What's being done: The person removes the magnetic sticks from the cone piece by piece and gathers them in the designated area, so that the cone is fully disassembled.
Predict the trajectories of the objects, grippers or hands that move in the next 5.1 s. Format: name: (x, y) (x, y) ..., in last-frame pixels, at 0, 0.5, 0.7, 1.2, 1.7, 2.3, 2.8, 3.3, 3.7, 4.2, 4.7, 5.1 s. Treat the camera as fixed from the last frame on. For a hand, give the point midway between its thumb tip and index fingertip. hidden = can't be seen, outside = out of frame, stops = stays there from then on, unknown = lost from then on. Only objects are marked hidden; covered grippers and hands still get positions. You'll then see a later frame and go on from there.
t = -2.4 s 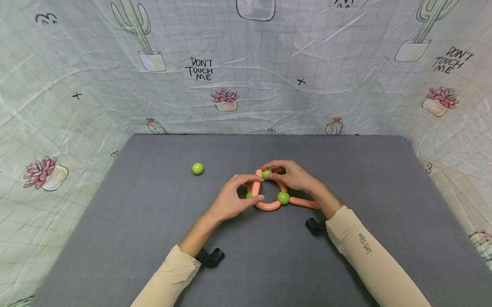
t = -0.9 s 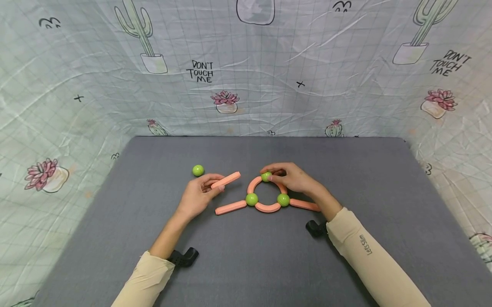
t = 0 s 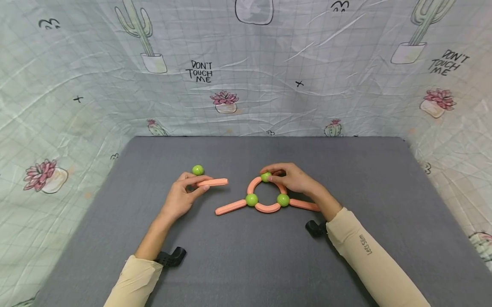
straight pink magnetic stick: (212, 182) (202, 183) (199, 184) (196, 185) stops
left hand: (208, 184) (197, 184) (194, 184) (191, 185) (189, 186) (189, 184) (187, 182) (205, 187) (218, 198) (226, 205) (229, 209) (231, 210)
right hand: (262, 176) (262, 176) (263, 176) (262, 176) (263, 176) (263, 176) (266, 171) (265, 175) (256, 186) (250, 198) stops

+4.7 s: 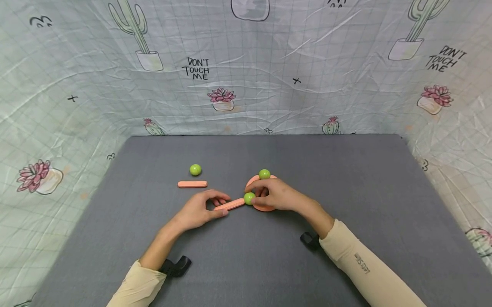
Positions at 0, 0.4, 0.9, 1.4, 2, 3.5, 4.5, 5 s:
straight pink magnetic stick: (229, 206) (229, 205) (229, 205) (230, 205) (229, 204) (208, 197) (196, 196) (192, 195)
left hand: (227, 208) (229, 209) (228, 208) (227, 207) (227, 207) (205, 199) (194, 196) (187, 195)

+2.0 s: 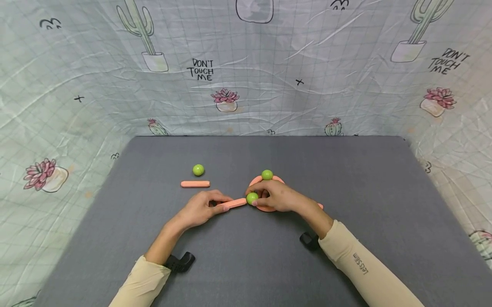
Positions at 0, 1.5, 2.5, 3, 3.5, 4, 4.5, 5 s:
straight pink magnetic stick: (232, 204) (211, 197) (199, 195) (195, 194) stops
left hand: (229, 207) (208, 199) (197, 196) (191, 194) (190, 196) (189, 196) (191, 195) (202, 190)
right hand: (248, 202) (248, 201) (248, 200) (248, 201) (248, 200) (248, 200) (251, 196) (265, 186)

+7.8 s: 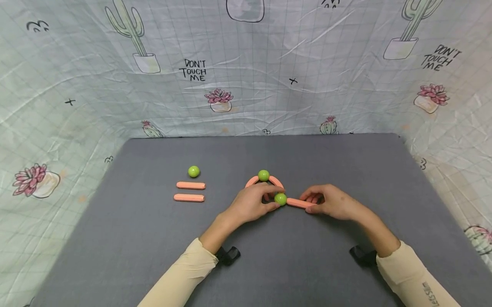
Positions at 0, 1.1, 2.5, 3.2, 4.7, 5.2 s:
straight pink magnetic stick: (302, 204) (310, 199) (334, 171) stops
curved pink magnetic stick: (278, 182) (278, 182) (278, 182) (278, 182) (283, 192) (281, 193)
curved pink magnetic stick: (251, 181) (251, 181) (251, 181) (251, 181) (261, 175) (261, 175)
green magnetic ball: (264, 175) (264, 175) (264, 175) (264, 175) (277, 177) (277, 177)
green magnetic ball: (281, 199) (281, 200) (281, 201) (281, 200) (272, 204) (270, 204)
left hand: (281, 201) (282, 202) (282, 201) (281, 201) (272, 208) (270, 206)
right hand: (302, 208) (310, 201) (334, 172) (334, 171) (297, 187) (283, 198)

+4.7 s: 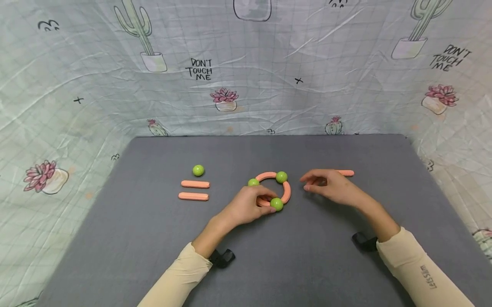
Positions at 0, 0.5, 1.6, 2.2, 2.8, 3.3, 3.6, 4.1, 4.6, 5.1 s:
curved pink magnetic stick: (288, 192) (286, 193) (285, 196) (290, 198) (297, 195) (302, 193) stops
curved pink magnetic stick: (266, 175) (266, 174) (269, 175) (269, 175) (272, 177) (273, 177) (273, 177) (273, 178) stops
curved pink magnetic stick: (264, 203) (261, 201) (259, 200) (254, 199) (248, 199) (246, 196) (246, 195) (245, 195) hidden hidden
green magnetic ball: (277, 204) (274, 203) (271, 204) (265, 205) (254, 211) (248, 212) (246, 211) (244, 212) (240, 215) (240, 215)
left hand: (276, 208) (274, 206) (273, 206) (267, 207) (257, 212) (252, 202) (249, 202) (252, 194) (272, 186) (283, 185)
right hand: (302, 187) (287, 198) (280, 204) (284, 207) (291, 205) (297, 200) (298, 196) (300, 193) stops

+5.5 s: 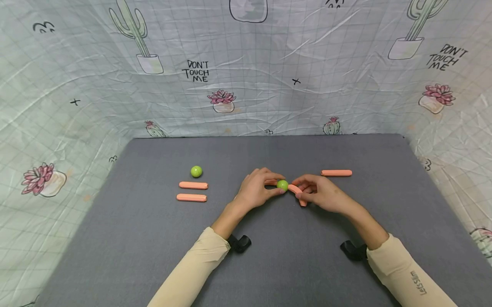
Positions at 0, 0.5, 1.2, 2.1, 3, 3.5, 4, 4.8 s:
curved pink magnetic stick: (299, 192) (302, 195) (317, 194) (349, 191) (357, 190) stops
left hand: (284, 187) (284, 187) (282, 186) (272, 186) (266, 187) stops
right hand: (293, 193) (296, 194) (310, 191) (342, 192) (352, 191) (354, 187) (333, 178) (301, 188)

